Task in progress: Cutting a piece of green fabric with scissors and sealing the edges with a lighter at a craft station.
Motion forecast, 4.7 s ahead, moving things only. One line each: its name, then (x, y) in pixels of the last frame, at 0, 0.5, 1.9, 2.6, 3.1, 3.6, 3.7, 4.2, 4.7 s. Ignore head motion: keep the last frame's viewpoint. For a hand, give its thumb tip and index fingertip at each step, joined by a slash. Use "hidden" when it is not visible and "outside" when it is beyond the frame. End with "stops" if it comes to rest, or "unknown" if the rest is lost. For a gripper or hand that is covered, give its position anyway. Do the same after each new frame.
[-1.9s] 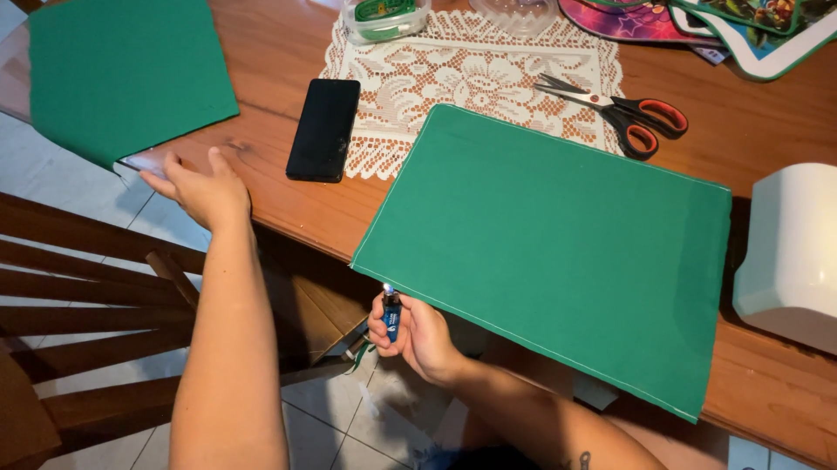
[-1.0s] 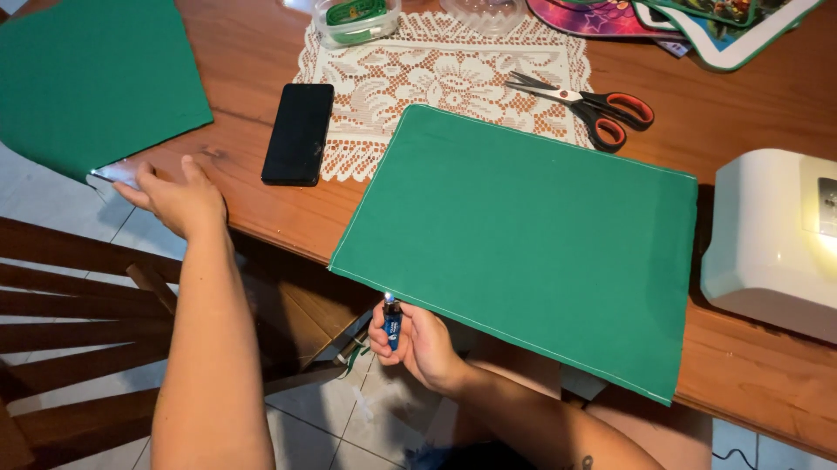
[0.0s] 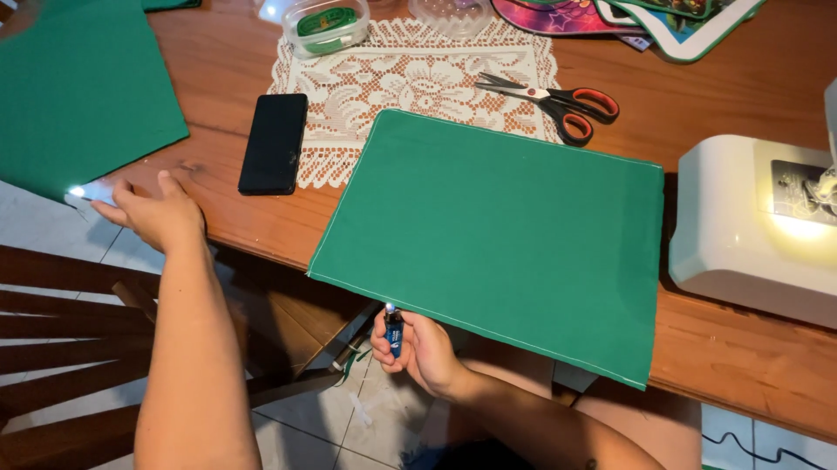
blue lighter: (394, 332) (404, 334) (435, 344) (449, 349) (459, 352) (471, 356) (473, 358) (482, 359) (495, 364)
right hand: (394, 315)/(383, 335) (405, 315)/(393, 339) (436, 324)/(426, 349) (453, 327)/(441, 351) (462, 330)/(451, 355) (471, 337)/(462, 358) (472, 339)/(463, 360) (485, 341)/(474, 363) (499, 346)/(486, 369)

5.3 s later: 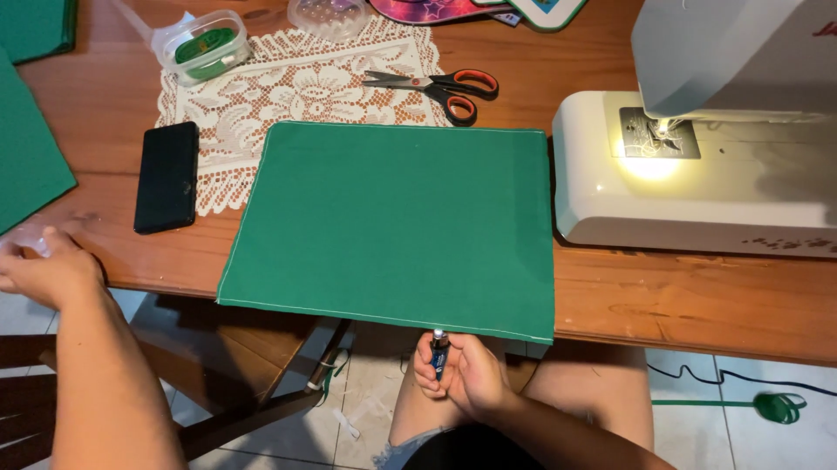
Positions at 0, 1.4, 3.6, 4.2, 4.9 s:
blue lighter: (439, 354) (477, 359) (545, 360) (553, 361) (555, 356)
stitched green fabric piece: (394, 225) (394, 225) (394, 225) (363, 242) (372, 214)
left hand: (40, 227)/(7, 242) (40, 228)/(33, 246) (69, 188)/(76, 209) (446, 281)/(461, 228) (451, 131)/(397, 115)
right hand: (442, 339)/(431, 360) (483, 344)/(467, 365) (566, 349)/(534, 362) (578, 350)/(545, 360) (574, 344)/(544, 355)

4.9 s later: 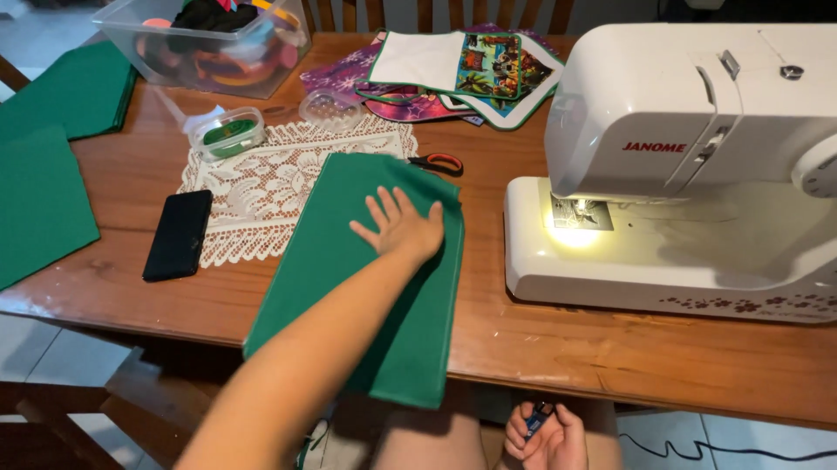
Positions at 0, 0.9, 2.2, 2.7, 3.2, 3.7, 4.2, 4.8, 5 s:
blue lighter: (538, 418) (534, 431) (308, 395) (306, 395) (304, 390) (317, 391) (325, 392) (340, 394) (346, 394)
stitched green fabric piece: (366, 272) (392, 259) stops
left hand: (436, 203)/(393, 189) (435, 295)/(439, 252) (68, 250)/(74, 252) (67, 252)/(85, 254) (67, 253)/(87, 255) (67, 254)/(87, 254) (66, 254)/(85, 255) stops
right hand: (556, 405)/(527, 416) (553, 416)/(525, 432) (296, 375)/(299, 403) (296, 378)/(300, 404) (299, 371)/(295, 399) (316, 372)/(310, 401) (323, 373)/(319, 403) (340, 374)/(333, 406) (346, 375)/(338, 408)

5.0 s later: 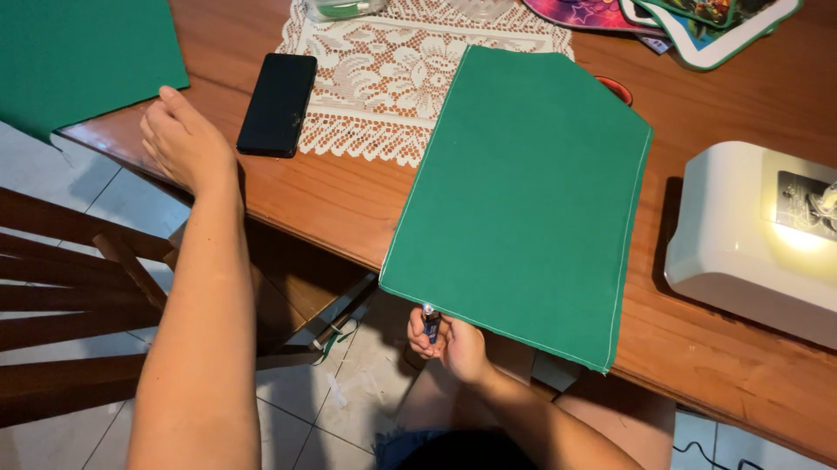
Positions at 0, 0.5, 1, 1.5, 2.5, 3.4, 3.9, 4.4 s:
blue lighter: (432, 322) (444, 329) (457, 335) (472, 343) (494, 355) (522, 364) (540, 372) (554, 373)
left hand: (161, 94)/(175, 102) (161, 94)/(173, 103) (161, 95)/(172, 102) (161, 96)/(170, 104) (158, 96)/(168, 106) (151, 92)/(158, 107) (152, 97)/(157, 108) (153, 95)/(159, 120)
right hand: (435, 303)/(420, 334) (448, 311)/(436, 340) (459, 318)/(449, 348) (477, 324)/(462, 356) (496, 343)/(484, 365) (527, 353)/(512, 377) (546, 359)/(529, 382) (561, 364)/(542, 387)

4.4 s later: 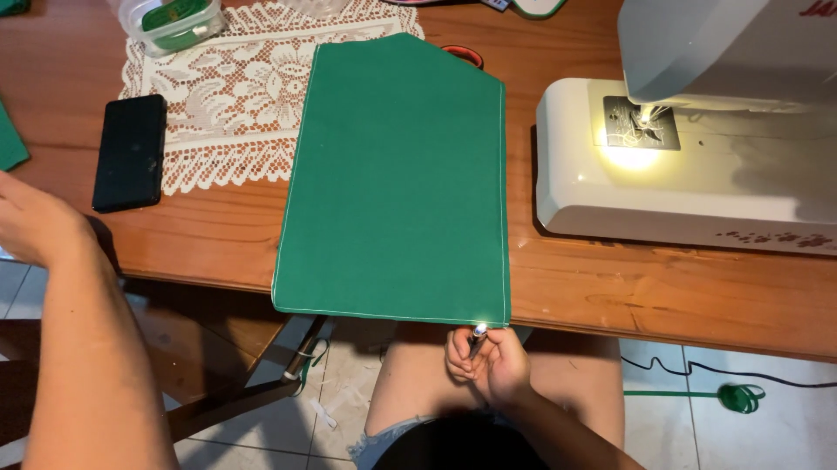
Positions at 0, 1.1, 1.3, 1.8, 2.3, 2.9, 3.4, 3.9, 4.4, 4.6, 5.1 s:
blue lighter: (477, 339) (499, 337) (514, 334) (532, 343) (535, 342) (540, 343) (535, 346) (477, 355) (322, 349) (317, 345) (262, 327)
stitched green fabric piece: (396, 178) (396, 178) (396, 178) (395, 192) (348, 215) (353, 217) (372, 209) stops
black smartphone: (129, 153) (129, 153) (129, 153) (129, 153) (129, 153) (129, 153) (129, 153) (129, 153) (123, 146) (122, 145) (88, 146)
left hand: outside/(14, 200) (1, 178)/(30, 199) outside/(13, 182) (399, 239)/(417, 184) (420, 253)/(419, 200) (445, 223)/(423, 174) (457, 213)/(431, 165) (99, 175)/(64, 157) (161, 132)/(105, 122) (158, 123)/(97, 106) outside
right hand: (482, 330)/(469, 356) (502, 327)/(489, 354) (525, 323)/(505, 342) (546, 336)/(523, 347) (549, 334)/(530, 347) (553, 339)/(532, 348) (550, 337)/(528, 350) (474, 331)/(462, 354) (316, 333)/(321, 364) (310, 326)/(311, 357) (248, 301)/(247, 342)

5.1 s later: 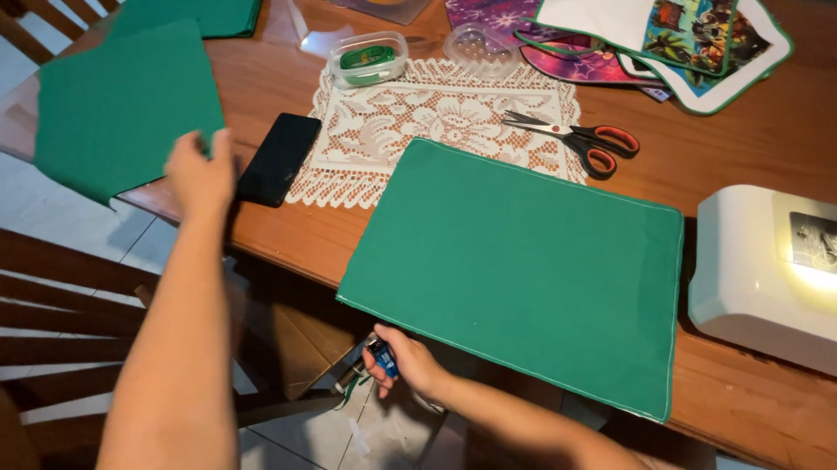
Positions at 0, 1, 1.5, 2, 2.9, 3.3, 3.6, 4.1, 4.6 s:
blue lighter: (382, 355) (347, 331) (349, 327) (357, 329) (371, 336) (376, 338) (383, 341) (392, 346) (405, 351)
left hand: (223, 130)/(197, 133) (204, 159)/(199, 165) (203, 160)/(199, 166) (203, 160)/(198, 164) (196, 160)/(198, 165) stops
right hand: (375, 326)/(365, 366) (343, 308)/(333, 335) (351, 304)/(333, 330) (359, 305)/(340, 331) (368, 320)/(360, 342) (375, 325)/(366, 343) (380, 335)/(371, 346) (390, 334)/(381, 351) (405, 338)/(395, 356)

